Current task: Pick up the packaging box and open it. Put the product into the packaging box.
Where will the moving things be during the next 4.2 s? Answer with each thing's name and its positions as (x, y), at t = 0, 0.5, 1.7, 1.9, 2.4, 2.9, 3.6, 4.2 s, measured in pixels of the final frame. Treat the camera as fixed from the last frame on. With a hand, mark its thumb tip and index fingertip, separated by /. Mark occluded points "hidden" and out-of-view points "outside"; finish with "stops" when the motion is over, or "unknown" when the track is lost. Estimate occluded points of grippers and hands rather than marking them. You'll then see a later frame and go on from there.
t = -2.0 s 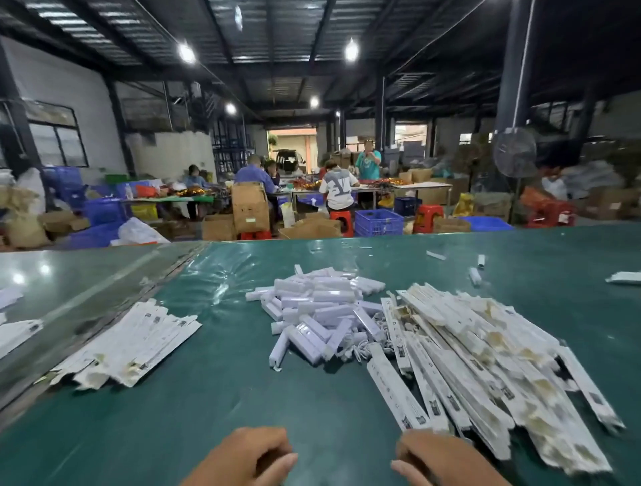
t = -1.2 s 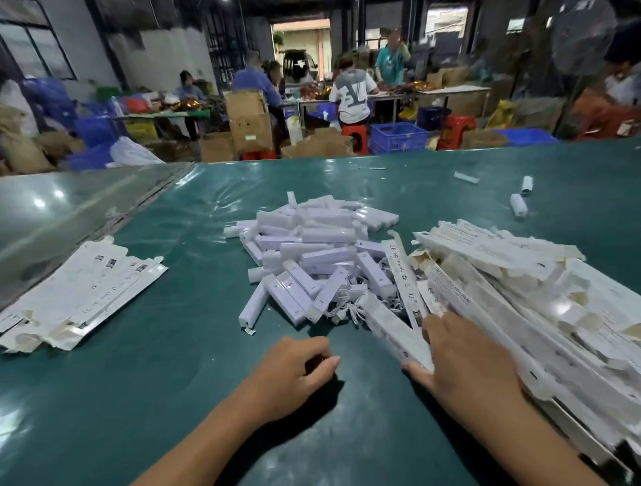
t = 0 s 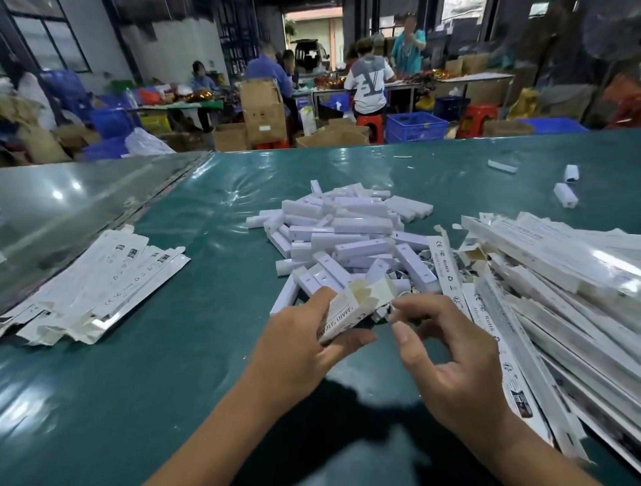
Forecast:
white printed packaging box: (333, 321) (322, 324) (339, 334) (337, 338) (327, 345) (322, 363) (305, 307) (296, 301)
left hand: (379, 328)/(346, 314) (369, 317)/(346, 311) (388, 329)/(362, 317) (388, 330)/(358, 325) (381, 336)/(349, 332) (388, 358)/(367, 340) (324, 285)/(323, 275) (339, 293)/(327, 287)
right hand: (397, 324)/(391, 308) (391, 331)/(378, 298) (381, 304)/(402, 277) (382, 302)/(360, 294) (388, 308)/(366, 292) (374, 325)/(372, 274) (375, 307)/(347, 305) (395, 253)/(385, 247)

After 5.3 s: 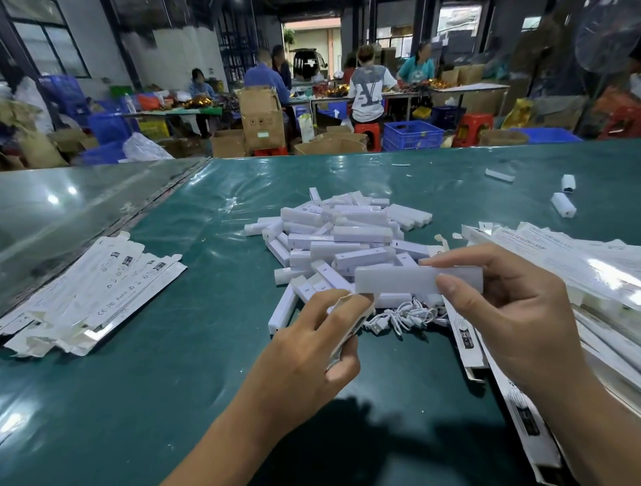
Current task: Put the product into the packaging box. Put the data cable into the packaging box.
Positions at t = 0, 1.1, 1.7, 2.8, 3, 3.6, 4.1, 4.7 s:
white printed packaging box: (335, 339) (351, 351) (310, 321) (320, 328) (318, 329) (318, 334) (341, 326) (346, 335)
white plastic light bar: (419, 280) (416, 325) hidden hidden hidden hidden hidden hidden
coiled white data cable: hidden hidden (403, 317) (361, 315) (355, 319) (354, 323) (402, 270) hidden
left hand: (349, 335)/(368, 293) (377, 355)/(376, 296) (328, 300)/(328, 272) (357, 326)/(351, 314) (358, 324)/(352, 325) (360, 319)/(351, 326) (378, 329)/(369, 328) (385, 336)/(375, 336)
right hand: (432, 282)/(432, 272) (411, 328)/(401, 309) (394, 322)/(400, 324) (375, 320)/(356, 299) (369, 323)/(350, 295) (352, 322)/(346, 289) (409, 273)/(391, 256) (361, 291)/(366, 283)

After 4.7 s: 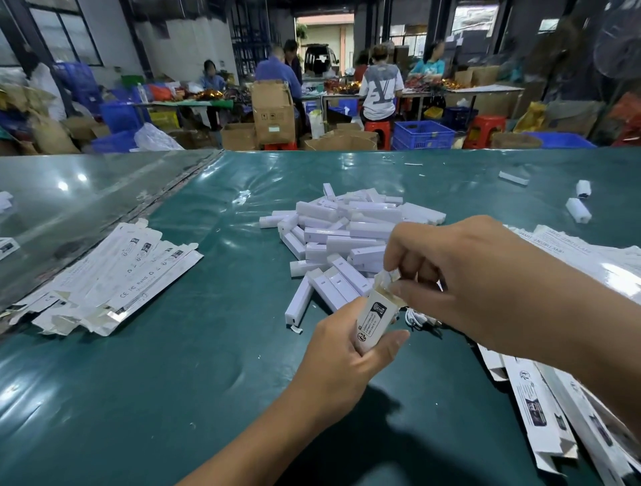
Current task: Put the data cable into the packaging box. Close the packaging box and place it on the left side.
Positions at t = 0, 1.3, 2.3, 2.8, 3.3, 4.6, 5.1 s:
white printed packaging box: (369, 326) (363, 326) (360, 339) (384, 337) (370, 314) (169, 312) (171, 329)
white printed packaging box: hidden hidden hidden hidden hidden (539, 308) (470, 351)
left hand: (408, 328)/(397, 328) (379, 305)/(368, 265) (393, 321)/(361, 285) (358, 388)/(355, 353) (360, 306)/(347, 303) (198, 303)/(163, 294) (452, 334)/(434, 295)
right hand: (389, 282)/(394, 275) (404, 303)/(381, 281) (374, 287)/(365, 279) (409, 285)/(392, 271) (412, 280)/(396, 297) (481, 291)/(497, 270) (438, 263)/(458, 238)

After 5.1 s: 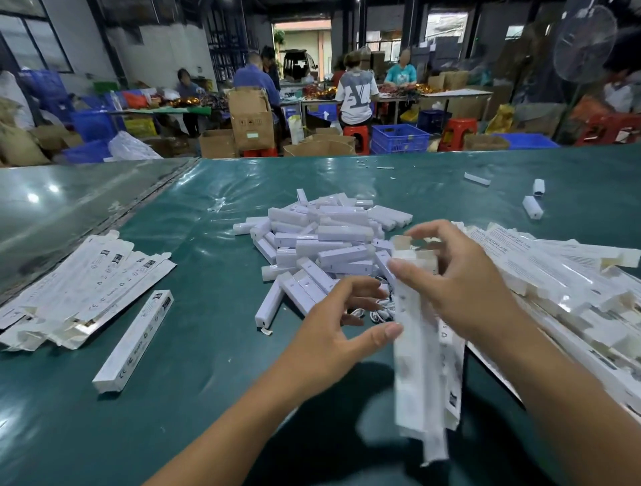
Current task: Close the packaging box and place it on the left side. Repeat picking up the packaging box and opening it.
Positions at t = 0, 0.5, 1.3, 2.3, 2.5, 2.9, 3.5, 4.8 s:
white printed packaging box: (416, 341) (318, 338) (284, 291) (287, 289) (287, 291) (291, 297) (292, 308) (291, 341)
left hand: (399, 327)/(386, 292) (348, 299)/(349, 308) (301, 299)/(290, 288) (308, 291)/(308, 284) (310, 295)/(310, 285) (317, 300)/(317, 281) (325, 306)/(321, 291) (343, 331)/(347, 305)
right hand: (386, 263)/(404, 238) (361, 292)/(369, 283) (381, 289)/(376, 291) (335, 287)/(326, 265) (331, 291)/(321, 266) (333, 272)/(324, 270) (334, 279)/(313, 266) (328, 282)/(329, 249)

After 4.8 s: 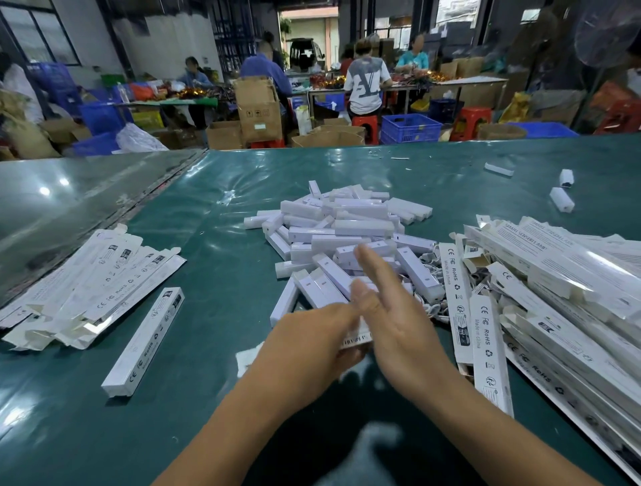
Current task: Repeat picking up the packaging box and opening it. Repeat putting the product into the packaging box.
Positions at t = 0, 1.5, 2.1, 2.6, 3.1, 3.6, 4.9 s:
white printed packaging box: (312, 347) (326, 295) (326, 306) (337, 319) (305, 300) (328, 295) (327, 312)
white plastic light bar: (420, 274) (432, 222) (410, 282) (396, 285) hidden hidden hidden
coiled white data cable: hidden hidden hidden hidden (409, 311) (398, 310) (371, 309)
left hand: (368, 336)/(371, 306) (358, 291)/(333, 292) (362, 302)/(337, 297) (377, 319)/(357, 304) (327, 268)/(324, 277) (360, 296)/(349, 289) (362, 309)/(361, 313)
right hand: (355, 284)/(353, 245) (469, 222)/(438, 210) (442, 260)/(407, 269) (392, 283)/(407, 272) (389, 315)/(404, 308) (382, 308)/(402, 307) (356, 327)/(348, 293)

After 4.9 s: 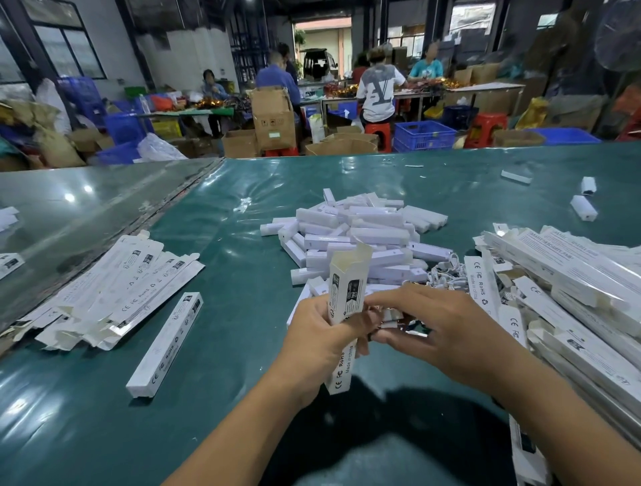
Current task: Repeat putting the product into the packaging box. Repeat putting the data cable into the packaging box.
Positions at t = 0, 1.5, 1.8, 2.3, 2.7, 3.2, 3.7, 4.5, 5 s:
white printed packaging box: (345, 319) (357, 324) (353, 317) (365, 321) (369, 338) (368, 344) (371, 345) (394, 340) (372, 316)
coiled white data cable: (389, 317) (398, 291) hidden hidden hidden hidden hidden hidden hidden
left hand: (380, 317)/(378, 321) (376, 324)/(359, 327) (373, 317)/(357, 323) (397, 305)/(395, 289) (384, 302)/(379, 271) (392, 310)/(352, 275) (400, 317)/(371, 282) (385, 381)/(373, 349) (349, 295)/(356, 298)
right hand: (373, 334)/(365, 300) (391, 298)/(400, 302) (381, 291)/(366, 292) (388, 299)/(371, 266) (392, 285)/(384, 282) (378, 295)/(376, 283) (384, 288)/(375, 286) (408, 282)/(417, 270) (413, 273)/(393, 282)

